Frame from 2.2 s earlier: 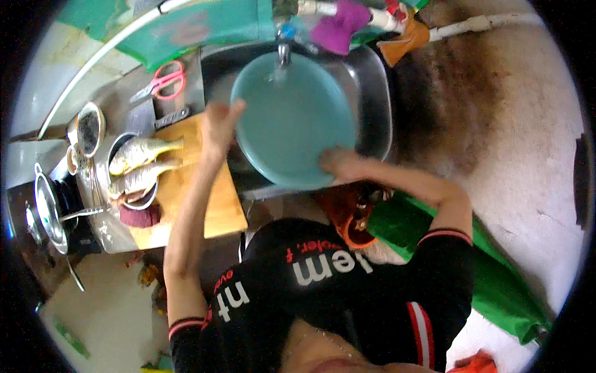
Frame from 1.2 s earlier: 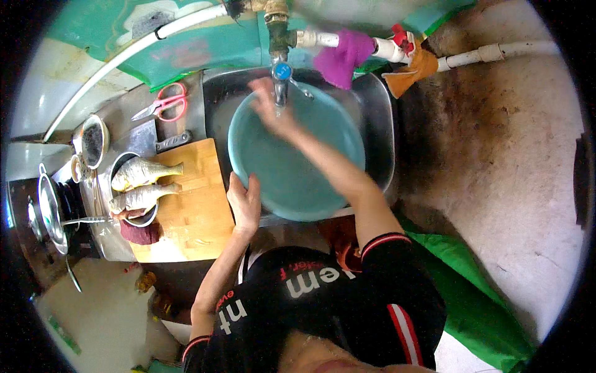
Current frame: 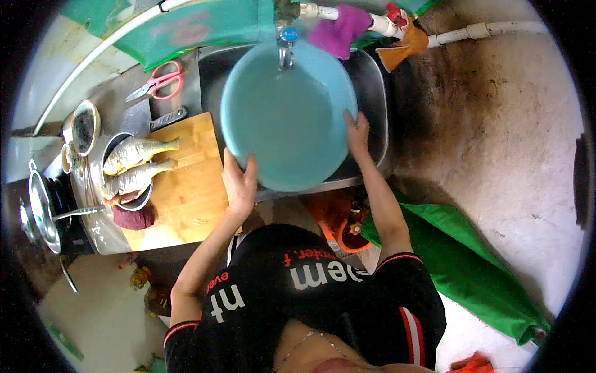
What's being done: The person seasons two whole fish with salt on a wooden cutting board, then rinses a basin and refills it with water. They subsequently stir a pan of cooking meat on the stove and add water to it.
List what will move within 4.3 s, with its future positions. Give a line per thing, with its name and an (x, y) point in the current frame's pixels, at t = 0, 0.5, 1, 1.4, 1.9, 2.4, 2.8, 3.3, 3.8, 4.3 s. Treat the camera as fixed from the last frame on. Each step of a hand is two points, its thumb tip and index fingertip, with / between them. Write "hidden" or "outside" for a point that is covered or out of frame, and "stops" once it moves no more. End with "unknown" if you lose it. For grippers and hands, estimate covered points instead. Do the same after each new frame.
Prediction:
blue plastic basin: (289, 116) (320, 117) (283, 104) (289, 118) (288, 113) (285, 119) stops
faucet handle with blue cap: (291, 36) (291, 36) (291, 36) (291, 36) (291, 36) (314, 32) (339, 28) (339, 28) (339, 28) (318, 33)
left hand: (253, 152)/(245, 143) (266, 140)/(260, 141) (333, 133)/(318, 117) (280, 155)/(262, 148) (274, 163)/(269, 157) (299, 67)/(304, 71) (301, 44)/(313, 54) (290, 69)/(284, 77) (325, 105)/(328, 100) (216, 188)/(220, 182)
right hand: (346, 113)/(349, 115) (375, 112)/(386, 100) (314, 127)/(313, 117) (336, 101)/(336, 86) (346, 83)/(347, 67) (306, 50)/(307, 30) (305, 61)/(302, 62) (279, 77)/(282, 74) (313, 78)/(309, 75) (326, 50)/(315, 75)

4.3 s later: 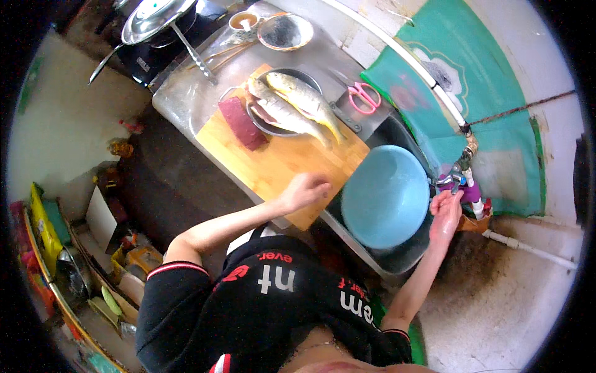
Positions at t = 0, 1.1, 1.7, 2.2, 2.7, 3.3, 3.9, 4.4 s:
metal bowl of two fish: (285, 102) (307, 111) (330, 132) (318, 125) (300, 103) stops
faucet handle with blue cap: (461, 182) (461, 179) (461, 179) (461, 179) (461, 179) (454, 163) (447, 161) (458, 175)
left hand: (330, 189)/(330, 188) (231, 133)/(243, 137) (285, 110)/(317, 125) (268, 117)/(288, 115) (341, 174)/(345, 169) (428, 175)/(435, 171) (411, 168)/(399, 156) (356, 201)/(351, 199)
right hand: (461, 195)/(444, 198) (326, 138)/(335, 128) (356, 164)/(362, 148) (341, 151)/(345, 138) (388, 180)/(392, 171) (450, 175)/(461, 165) (408, 165)/(402, 162) (446, 186)/(438, 187)

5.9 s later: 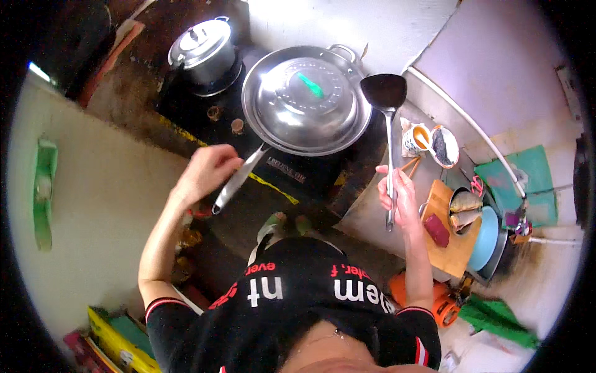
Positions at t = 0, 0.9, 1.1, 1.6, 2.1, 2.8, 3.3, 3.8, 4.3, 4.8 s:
metal spatula: (388, 140) (195, 107) (194, 105) (219, 119) (288, 151) (293, 143) stops
steel wok lid with green handle: (307, 96) (309, 96) (306, 96) (375, 77) (475, 203) (519, 291) hidden hidden hidden (564, 251)
left hand: (240, 167)/(239, 169) (202, 170)/(200, 174) (201, 167)/(200, 173) (215, 167)/(214, 181) (277, 162)/(274, 171) (377, 229)/(372, 233) (556, 240)/(554, 238) unknown
right hand: (392, 170)/(381, 168) (314, 77)/(317, 77) (313, 80)/(319, 73) (401, 62)/(443, 39) (490, 215)/(513, 203) (524, 290)/(532, 289) unknown

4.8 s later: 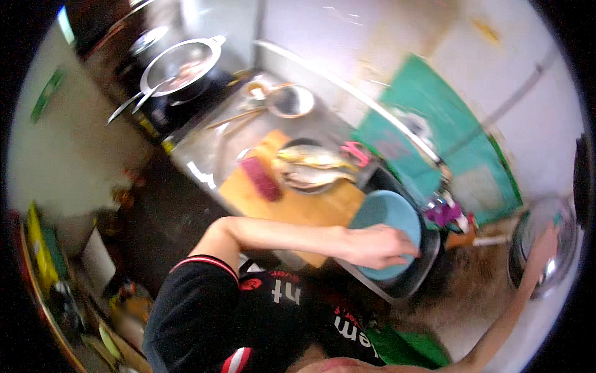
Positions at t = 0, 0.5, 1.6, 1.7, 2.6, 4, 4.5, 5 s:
metal spatula: (154, 91) (154, 91) (170, 50) (171, 57) (167, 51) (169, 52) (195, 64) (159, 56)
steel wok lid with green handle: (544, 247) (529, 210) stops
left hand: (401, 263)/(414, 252) (130, 225)/(131, 221) (130, 105)/(130, 119) stops
right hand: (545, 229)/(548, 224) (195, 178)/(199, 170) (163, 28)/(170, 34) (167, 31)/(173, 38) (169, 30)/(171, 36) (164, 47)/(167, 49) (206, 50)/(204, 55) (153, 55)/(157, 59)

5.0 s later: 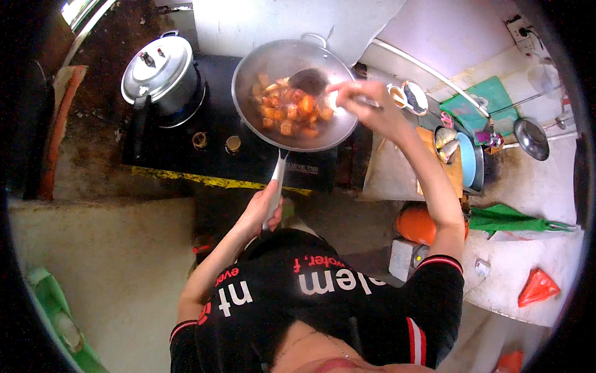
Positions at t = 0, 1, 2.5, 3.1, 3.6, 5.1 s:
metal spatula: (333, 90) (345, 93) (300, 97) (342, 106) (333, 93) (344, 76)
right hand: (341, 94)/(344, 99) (349, 100)/(349, 101) (319, 80)/(315, 84) (335, 66)/(340, 81) (350, 92)/(346, 98) (339, 76)/(340, 79)

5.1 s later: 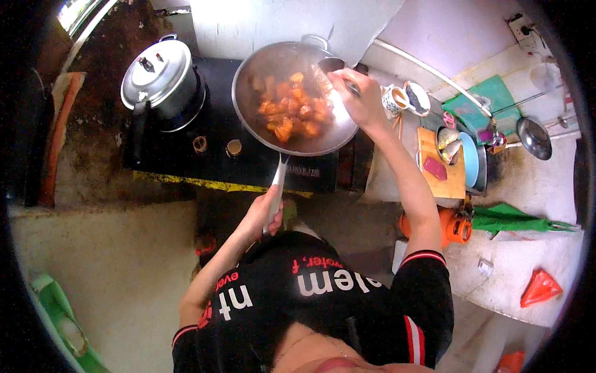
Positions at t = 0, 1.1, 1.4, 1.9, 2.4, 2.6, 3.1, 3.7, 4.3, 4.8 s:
metal spatula: (341, 77) (292, 90) (298, 97) (323, 94) (301, 78) (276, 74) (338, 78) (326, 76) (325, 75) (316, 74)
right hand: (335, 78)/(337, 81) (306, 109)/(302, 112) (314, 132)/(321, 126) (321, 126)/(326, 123) (294, 81)/(302, 76) (282, 84)/(292, 78) (304, 53)/(315, 59) (320, 48)/(328, 62) (313, 42)/(322, 54) (314, 54)/(320, 63)

